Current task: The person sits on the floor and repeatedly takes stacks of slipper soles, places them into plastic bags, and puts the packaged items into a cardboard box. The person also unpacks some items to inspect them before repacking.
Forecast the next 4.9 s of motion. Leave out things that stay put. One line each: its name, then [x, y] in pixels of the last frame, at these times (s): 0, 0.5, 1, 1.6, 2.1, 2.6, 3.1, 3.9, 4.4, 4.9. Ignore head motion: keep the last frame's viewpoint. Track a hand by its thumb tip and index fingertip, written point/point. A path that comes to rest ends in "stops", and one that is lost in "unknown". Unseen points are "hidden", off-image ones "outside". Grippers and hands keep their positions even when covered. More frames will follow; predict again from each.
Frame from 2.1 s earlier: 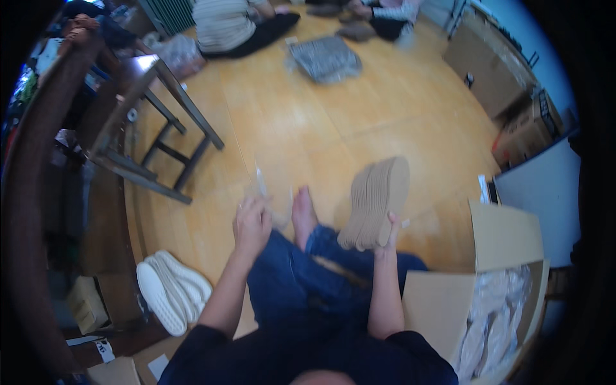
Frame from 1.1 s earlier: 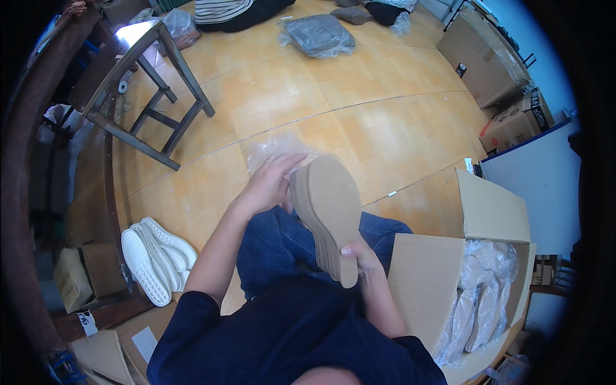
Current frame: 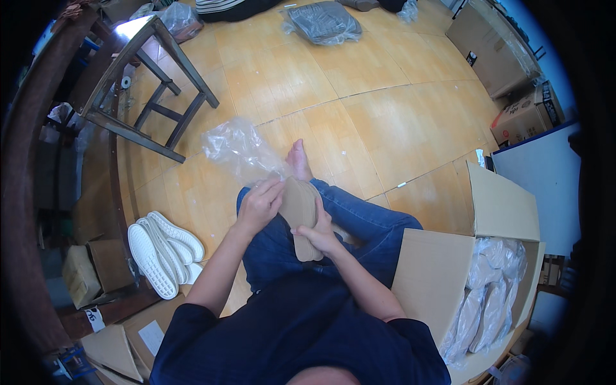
stack of tan slipper soles: [302, 215] [301, 219] [290, 227] [291, 225] [293, 226] [291, 228] [306, 215] [324, 184] stops
clear plastic bag: [241, 152] [241, 176] [247, 179] [247, 178] [246, 179] [260, 175] [287, 166] [333, 143] [338, 145] [337, 157]
left hand: [278, 194]/[283, 181] [275, 193]/[261, 184] [272, 206]/[261, 193] [278, 209]/[267, 194] [280, 209]/[269, 194] [278, 210]/[265, 207] [285, 185]/[278, 178] [308, 160]/[309, 160] [306, 167]/[309, 167] [299, 181]/[296, 181]
right hand: [294, 232]/[320, 200] [295, 242]/[318, 201] [300, 189]/[304, 181] [293, 175]/[292, 177] [294, 180]/[292, 176] [310, 199]/[304, 202] [328, 193]/[317, 192] [350, 183]/[348, 185] [349, 189]/[349, 190] [346, 208]/[346, 208]

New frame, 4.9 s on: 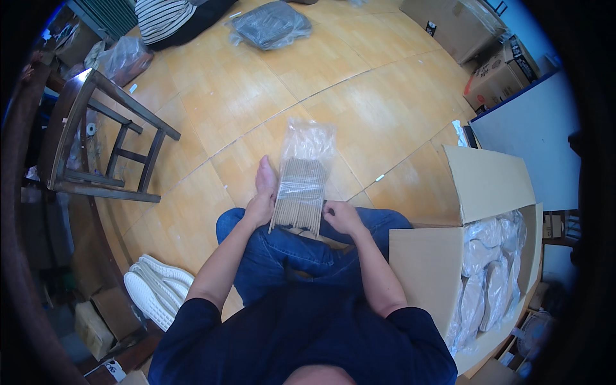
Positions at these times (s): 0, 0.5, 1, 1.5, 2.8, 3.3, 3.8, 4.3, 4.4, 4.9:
stack of tan slipper soles: [300, 196] [301, 180] [306, 157] [311, 165] [313, 182] [331, 184] [328, 183] [296, 199] [298, 226] [300, 263]
clear plastic bag: [306, 166] [307, 163] [308, 154] [313, 161] [314, 179] [330, 177] [327, 178] [295, 192] [294, 220] [309, 261]
left hand: [273, 198]/[271, 198] [271, 165]/[271, 168] [265, 144]/[267, 143] [273, 146]/[273, 140] [288, 195]/[273, 167] [310, 175]/[313, 168] [304, 177]/[310, 170] [249, 179]/[269, 157] [259, 213]/[274, 172] [280, 229]/[288, 220]
right hand: [325, 215]/[326, 215] [344, 171]/[340, 171] [360, 152]/[359, 153] [356, 155]/[370, 145] [350, 167]/[342, 174] [366, 164]/[355, 168] [361, 164]/[353, 171] [336, 180]/[322, 177] [316, 196]/[304, 193] [287, 253]/[287, 233]

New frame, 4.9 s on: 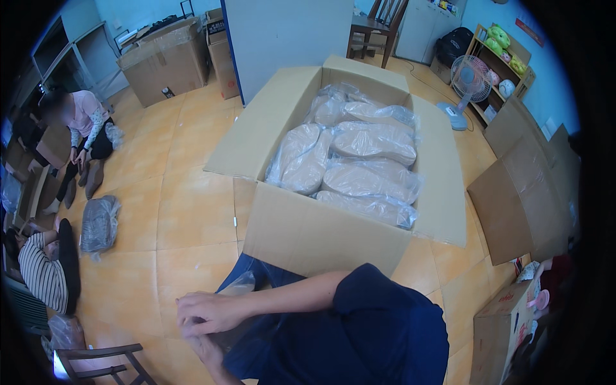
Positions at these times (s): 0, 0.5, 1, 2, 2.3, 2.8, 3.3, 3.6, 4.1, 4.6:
stack of tan slipper soles: [226, 329] [214, 335] [200, 330] [315, 46] [347, 100] [345, 104] hidden hidden hidden hidden
clear plastic bag: [229, 322] [214, 335] [204, 328] [298, 40] [342, 100] [341, 101] hidden hidden hidden hidden
large cardboard box: [342, 168] [342, 168] [342, 168] [342, 168] [342, 168] [342, 168] [349, 170] [351, 154] [346, 164] [330, 155]
left hand: [198, 326]/[202, 317] [184, 356]/[188, 336] outside/[152, 366] [161, 318]/[151, 294] [173, 285]/[169, 265] [188, 281]/[186, 264] [238, 274]/[241, 245] [356, 196]/[346, 162] [357, 195]/[345, 175] [357, 192]/[347, 171]
right hand: [190, 335]/[186, 326] [239, 350]/[197, 315] [218, 324]/[189, 308] [333, 44]/[341, 30] [369, 104]/[371, 92] [366, 98]/[373, 102] [440, 97]/[439, 102] [473, 98]/[467, 100] [411, 95]/[412, 94] [423, 88]/[413, 87]

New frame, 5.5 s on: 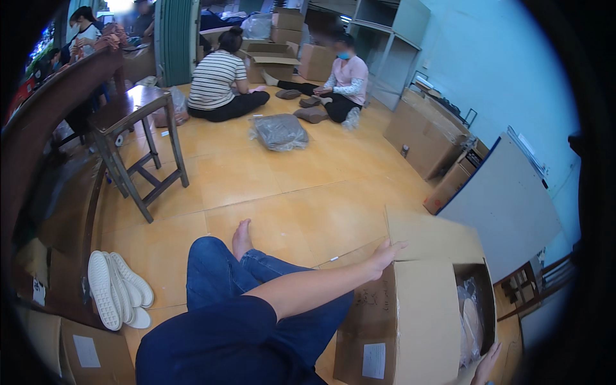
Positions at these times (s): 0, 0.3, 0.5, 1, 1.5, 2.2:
large cardboard box: [419, 313] [419, 319] [417, 326] [414, 331] [417, 321] [416, 346]
left hand: [407, 244]/[403, 241] [411, 240]/[410, 239] [432, 264]/[434, 263] [399, 320]/[410, 299] [399, 318]/[410, 298] [406, 324]/[409, 307]
right hand: [500, 344]/[504, 341] [476, 342]/[482, 344] [483, 344]/[483, 344] outside [461, 321]/[471, 316] [475, 317]/[480, 307]

